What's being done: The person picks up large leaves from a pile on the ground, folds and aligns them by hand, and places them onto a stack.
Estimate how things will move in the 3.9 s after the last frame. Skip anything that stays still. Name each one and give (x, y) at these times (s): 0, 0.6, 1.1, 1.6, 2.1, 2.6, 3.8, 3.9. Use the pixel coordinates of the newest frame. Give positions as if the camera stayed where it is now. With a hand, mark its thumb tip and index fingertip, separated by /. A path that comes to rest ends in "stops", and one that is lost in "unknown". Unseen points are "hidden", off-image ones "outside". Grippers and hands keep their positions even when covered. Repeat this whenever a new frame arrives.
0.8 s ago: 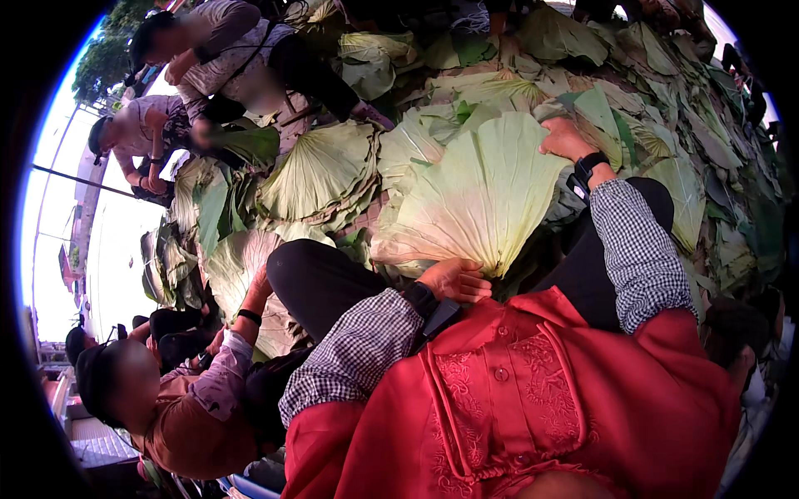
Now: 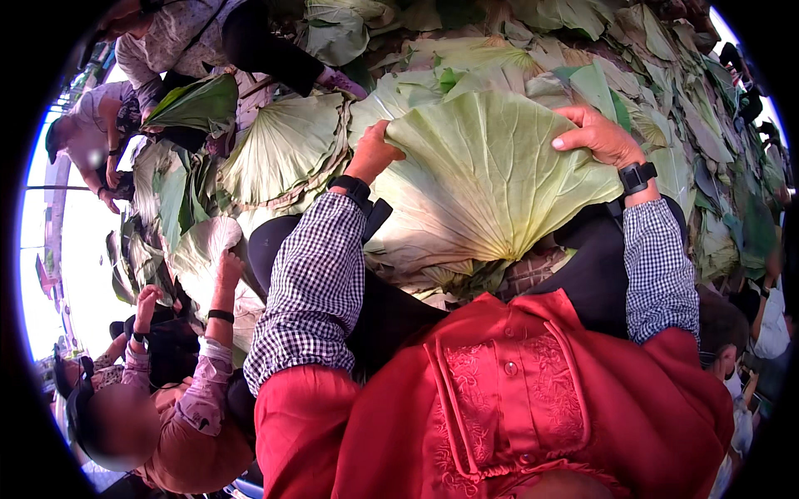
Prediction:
large pale green lotus leaf: (487, 181) (481, 167) (466, 180) (462, 180) (460, 175) (456, 177) (445, 193) (445, 193)
left hand: (403, 150)/(391, 128) (417, 135)/(418, 129) (447, 137)/(452, 125) (452, 126)/(454, 123) (452, 115)/(455, 117) (445, 112)/(447, 116) (444, 158)/(442, 143) (444, 158)/(442, 143)
right hand: (555, 144)/(535, 126) (560, 124)/(564, 94) (471, 133)/(467, 125) (463, 123)/(481, 115) (460, 111)/(468, 118) (461, 118)/(458, 116) (473, 151)/(468, 142) (474, 152)/(469, 142)

